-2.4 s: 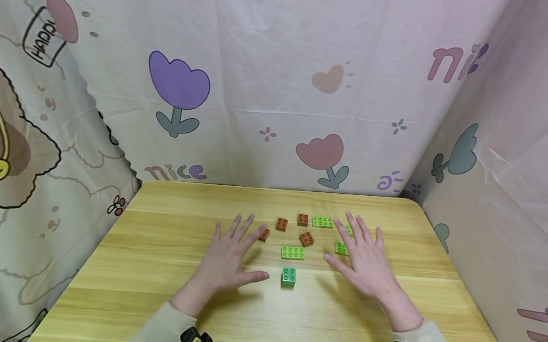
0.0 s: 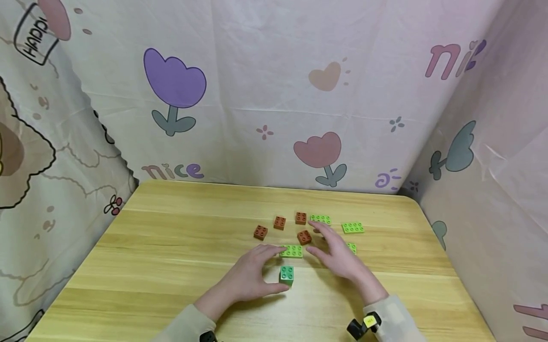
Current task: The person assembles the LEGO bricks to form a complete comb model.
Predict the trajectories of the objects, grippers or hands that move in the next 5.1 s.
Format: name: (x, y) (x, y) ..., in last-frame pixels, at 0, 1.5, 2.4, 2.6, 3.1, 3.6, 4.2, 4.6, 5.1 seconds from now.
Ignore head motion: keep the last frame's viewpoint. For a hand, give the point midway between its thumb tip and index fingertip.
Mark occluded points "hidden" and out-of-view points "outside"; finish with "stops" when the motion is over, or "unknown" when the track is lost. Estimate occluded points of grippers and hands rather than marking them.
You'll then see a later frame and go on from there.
brown 2x2 brick: (304, 237) (304, 237) (305, 237) (305, 236) (305, 234) (302, 240) (298, 247) (294, 256) (289, 265)
left hand: (283, 270) (286, 278) stops
right hand: (303, 235) (298, 236) (298, 237) (298, 236) (297, 236) (295, 242) (290, 249) (287, 260) (280, 270)

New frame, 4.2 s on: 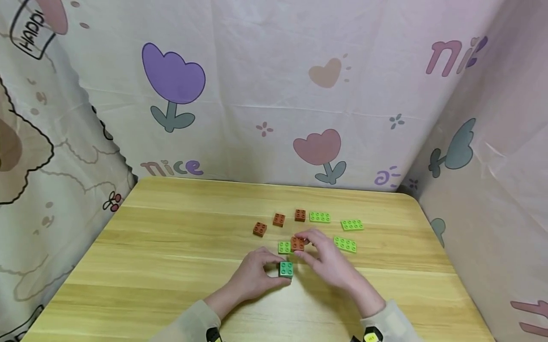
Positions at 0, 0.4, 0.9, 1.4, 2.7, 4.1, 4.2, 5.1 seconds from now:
brown 2x2 brick: (297, 244) (293, 253) (288, 262) (288, 266) stops
right hand: (289, 246) (286, 257) (279, 267) (278, 270) (278, 273) (276, 273) (276, 273) (282, 271)

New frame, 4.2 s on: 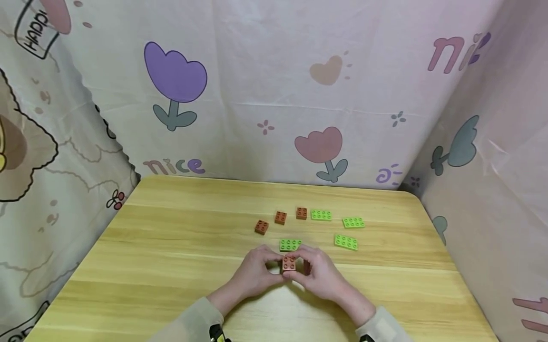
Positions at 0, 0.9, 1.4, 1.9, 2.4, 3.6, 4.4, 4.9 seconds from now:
right hand: (278, 270) (284, 268) (288, 268) (295, 257) (292, 250) (287, 245) stops

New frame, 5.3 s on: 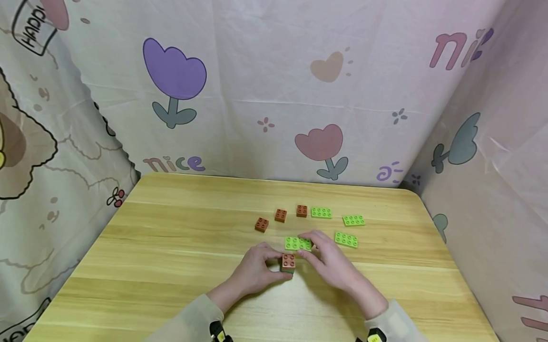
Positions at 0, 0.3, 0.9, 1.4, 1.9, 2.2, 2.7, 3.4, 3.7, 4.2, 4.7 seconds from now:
lime green 2x4 plate: (298, 244) (298, 245) (297, 253) (295, 257) stops
right hand: (292, 246) (293, 248) (292, 257) (290, 262) stops

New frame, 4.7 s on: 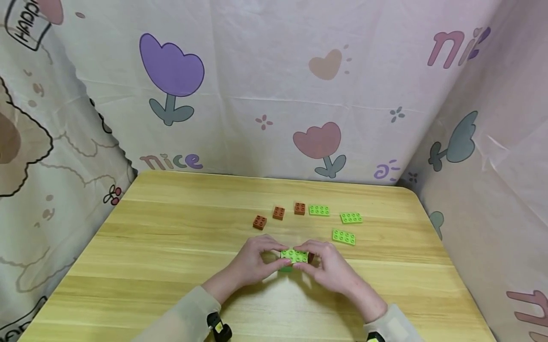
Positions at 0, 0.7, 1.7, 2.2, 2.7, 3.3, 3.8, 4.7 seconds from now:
brown 2x2 brick: (259, 222) (259, 222) (259, 222) (259, 222) (259, 222) (259, 223) (259, 224) (276, 234)
left hand: (285, 261) (286, 261) (285, 260) (274, 242) (258, 223) (257, 223) (258, 226) (277, 237)

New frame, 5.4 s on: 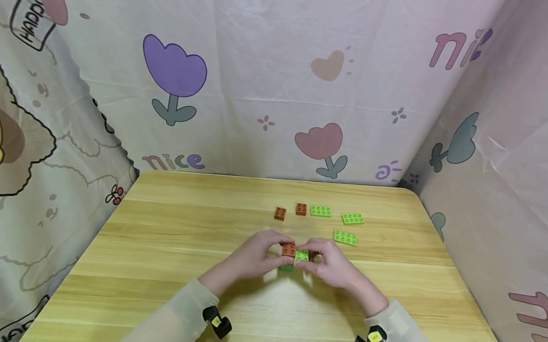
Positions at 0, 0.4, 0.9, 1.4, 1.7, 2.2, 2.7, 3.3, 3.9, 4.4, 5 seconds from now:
right hand: (289, 260) (289, 260) (288, 261) (288, 262) (288, 262) (288, 261) (288, 262) (303, 260) (327, 247) (338, 237) (342, 237)

